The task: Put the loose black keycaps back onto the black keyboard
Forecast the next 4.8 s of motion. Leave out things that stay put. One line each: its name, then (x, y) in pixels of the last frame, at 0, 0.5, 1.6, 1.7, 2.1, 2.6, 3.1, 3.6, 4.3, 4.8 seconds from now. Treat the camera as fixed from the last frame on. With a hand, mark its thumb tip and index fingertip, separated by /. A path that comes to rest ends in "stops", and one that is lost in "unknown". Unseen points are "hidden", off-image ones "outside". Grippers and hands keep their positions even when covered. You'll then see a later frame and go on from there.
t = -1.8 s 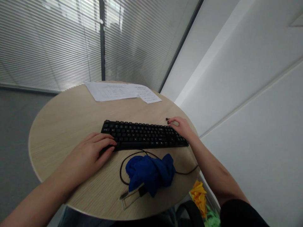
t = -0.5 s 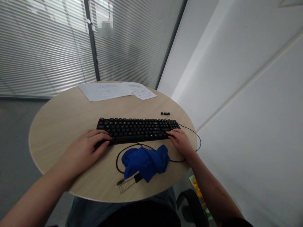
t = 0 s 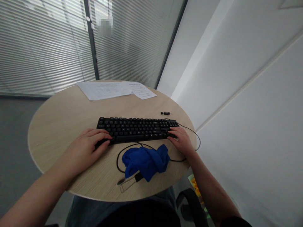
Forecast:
black keycap: (162, 113) (162, 113) (163, 111) (165, 113) (173, 132) (170, 133) stops
right hand: (169, 137)/(168, 133) (170, 135)/(169, 138) (164, 113)/(162, 112) (167, 114)/(166, 113) (175, 134)/(174, 132) (173, 135)/(170, 133) (173, 135)/(170, 133) (173, 135)/(170, 133) (173, 134)/(170, 136) (173, 135)/(168, 130)

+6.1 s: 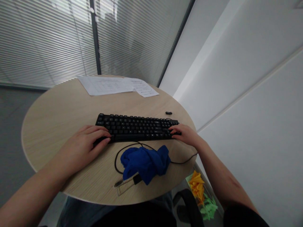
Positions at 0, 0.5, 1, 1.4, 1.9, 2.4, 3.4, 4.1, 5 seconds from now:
black keycap: (167, 113) (167, 113) (167, 113) (168, 110) (183, 132) (176, 134) (176, 132) (175, 133) hidden
right hand: (173, 137)/(169, 131) (172, 136)/(168, 131) (170, 115)/(168, 112) (169, 112)/(169, 110) (183, 132)/(183, 130) (177, 136)/(175, 134) (176, 135)/(173, 134) (180, 138)/(173, 134) (189, 133)/(184, 128)

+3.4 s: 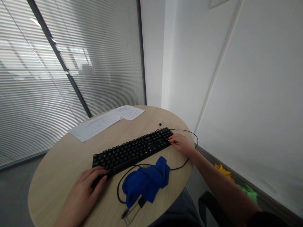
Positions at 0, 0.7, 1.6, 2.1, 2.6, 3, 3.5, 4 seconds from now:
black keycap: (160, 124) (160, 124) (160, 124) (160, 124) (159, 122) (159, 130) (165, 139) (173, 151)
right hand: (171, 142)/(168, 143) (176, 143)/(168, 143) (181, 135)/(175, 132) (165, 123)/(162, 121) (159, 123)/(157, 122) (159, 132)/(156, 131) (163, 143)/(165, 139) (171, 152)/(171, 150)

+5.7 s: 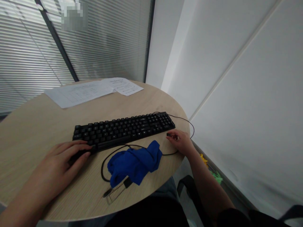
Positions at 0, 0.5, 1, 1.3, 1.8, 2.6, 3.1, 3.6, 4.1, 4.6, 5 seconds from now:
black keycap: (168, 135) (172, 124) (171, 125) (172, 125) (171, 125) hidden hidden hidden hidden hidden hidden
right hand: (168, 137)/(168, 134) (172, 124)/(171, 123) (171, 127)/(170, 125) (171, 127)/(169, 124) (171, 126)/(168, 124) (172, 126)/(169, 124) (173, 125)/(169, 123) (174, 124)/(171, 122) (173, 126)/(169, 123) (175, 128)/(170, 123) (179, 130)/(170, 124)

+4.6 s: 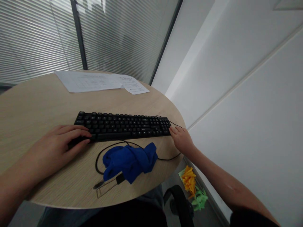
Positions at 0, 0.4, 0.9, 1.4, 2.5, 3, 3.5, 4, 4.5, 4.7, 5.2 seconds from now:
black keyboard: (124, 126) (124, 126) (124, 126) (124, 126) (124, 126) (134, 126) (136, 118) (147, 113) (152, 108) (152, 105) (152, 102)
left hand: (89, 142)/(91, 137) (88, 141)/(90, 138) (85, 141)/(88, 139) (64, 133)/(70, 132) (89, 140)/(95, 128) (93, 143)/(98, 124) (101, 123)/(103, 112) (118, 114)/(119, 106) (130, 111)/(130, 105) (133, 110)/(133, 105) (133, 106)/(131, 99)
right hand: (174, 135)/(169, 129) (177, 137)/(170, 130) (174, 140)/(169, 133) (173, 140)/(170, 137) (165, 152)/(165, 145) (157, 137)/(162, 133) (158, 130)/(161, 121) (164, 125)/(167, 118) (170, 119)/(171, 114) (170, 114)/(170, 109) (170, 111)/(171, 105)

